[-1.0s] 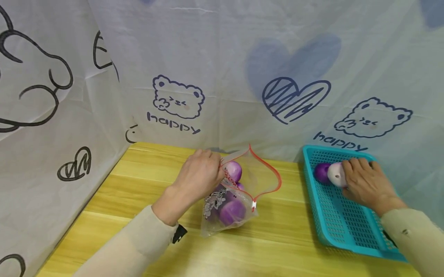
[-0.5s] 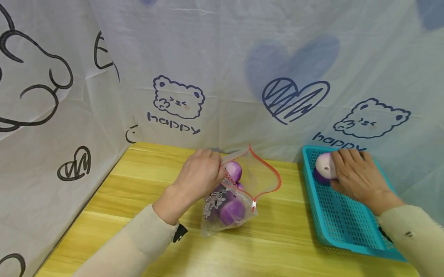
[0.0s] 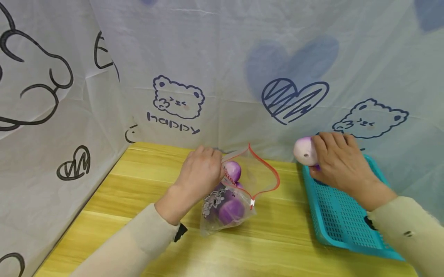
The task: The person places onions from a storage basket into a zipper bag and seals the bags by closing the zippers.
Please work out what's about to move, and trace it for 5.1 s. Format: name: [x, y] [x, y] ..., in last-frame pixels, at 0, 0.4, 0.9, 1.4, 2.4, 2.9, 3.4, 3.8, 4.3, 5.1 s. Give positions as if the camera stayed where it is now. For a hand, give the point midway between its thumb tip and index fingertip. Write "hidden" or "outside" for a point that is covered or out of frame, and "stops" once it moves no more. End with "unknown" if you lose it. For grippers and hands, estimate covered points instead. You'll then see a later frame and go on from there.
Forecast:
clear zipper bag with red zip: [234, 192] [234, 192] [233, 192] [233, 192] [228, 196] [224, 205] [227, 208] stops
white and purple onion: [305, 151] [276, 152] [257, 171] [256, 176] [242, 205] stops
left hand: [217, 162] [217, 162] [215, 162] [215, 163] [209, 164] [209, 162] [221, 169] [215, 170] stops
right hand: [308, 152] [279, 154] [260, 168] [258, 171] [268, 177] [267, 186] [272, 189] [270, 188] [270, 188] [300, 167]

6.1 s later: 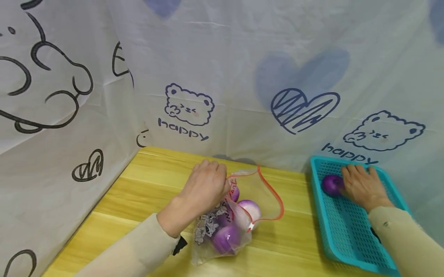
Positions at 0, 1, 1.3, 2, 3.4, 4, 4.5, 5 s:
clear zipper bag with red zip: [233, 216] [232, 216] [233, 215] [233, 216] [233, 214] [226, 221] [224, 223] [223, 219]
purple onion: [332, 185] [332, 185] [330, 184] [335, 181] [320, 169] [255, 182] [242, 194] [231, 199]
left hand: [222, 179] [220, 180] [221, 181] [221, 180] [224, 174] [227, 172] stops
right hand: [334, 178] [333, 183] [330, 184] [333, 184] [317, 171] [256, 182] [236, 189] [241, 189]

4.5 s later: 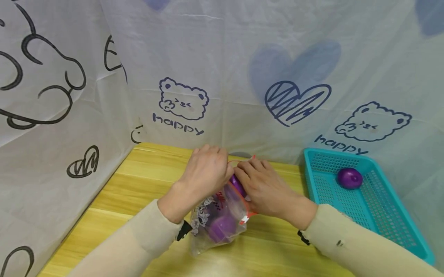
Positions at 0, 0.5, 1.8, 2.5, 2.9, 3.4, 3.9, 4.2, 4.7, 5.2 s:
clear zipper bag with red zip: [221, 214] [220, 211] [226, 207] stops
purple onion: [238, 186] [228, 191] hidden hidden hidden hidden hidden hidden hidden hidden
left hand: [223, 164] [220, 163] [224, 169] [220, 169] [220, 169] stops
right hand: [232, 182] [237, 182] [267, 178] [274, 169] [293, 161] [316, 162] [337, 167] [348, 171] [349, 173] [345, 173]

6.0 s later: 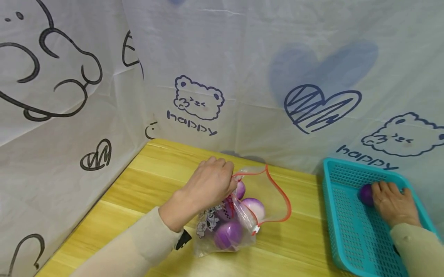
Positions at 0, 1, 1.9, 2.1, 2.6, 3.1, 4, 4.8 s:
purple onion: [368, 195] [372, 193] [363, 180] [353, 175] [325, 164] [293, 167] [257, 188] [243, 183]
left hand: [228, 178] [228, 177] [230, 173] [230, 172] [228, 171] [226, 171] stops
right hand: [369, 189] [365, 194] [356, 181] [347, 175] [323, 164] [293, 166] [257, 186] [278, 187]

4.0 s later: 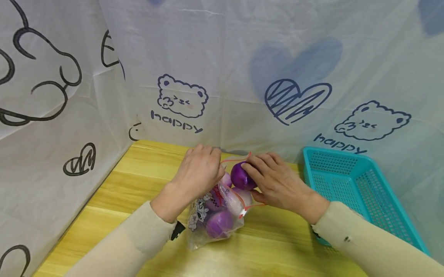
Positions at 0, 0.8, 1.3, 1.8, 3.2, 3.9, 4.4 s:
clear zipper bag with red zip: [223, 206] [224, 203] [235, 200] [241, 207] [238, 200] [237, 210] [236, 205]
purple onion: [243, 175] [230, 172] [230, 172] [230, 172] hidden hidden hidden
left hand: [214, 164] [212, 163] [217, 171] [216, 174] [192, 172] [197, 177] [195, 172]
right hand: [244, 177] [263, 177] [262, 168] [270, 197] [288, 184] [278, 191] [281, 188]

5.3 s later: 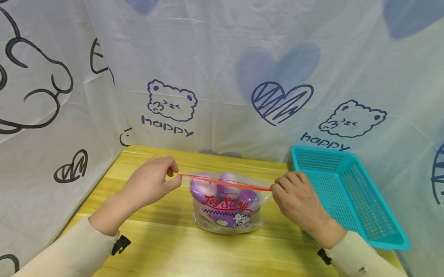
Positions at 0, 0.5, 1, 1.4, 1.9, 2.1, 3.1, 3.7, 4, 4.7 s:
clear zipper bag with red zip: [227, 202] [228, 203] [227, 203] [225, 203] [223, 204] [222, 204] [215, 193] [214, 187] [213, 188] [211, 195]
left hand: [179, 175] [189, 182] [187, 183] [185, 183] [182, 184] [182, 184] [176, 171] [173, 173] [171, 173] [169, 175]
right hand: [270, 187] [272, 189] [278, 189] [272, 193] [271, 196] [271, 196] [261, 181] [257, 179] [254, 177] [254, 182]

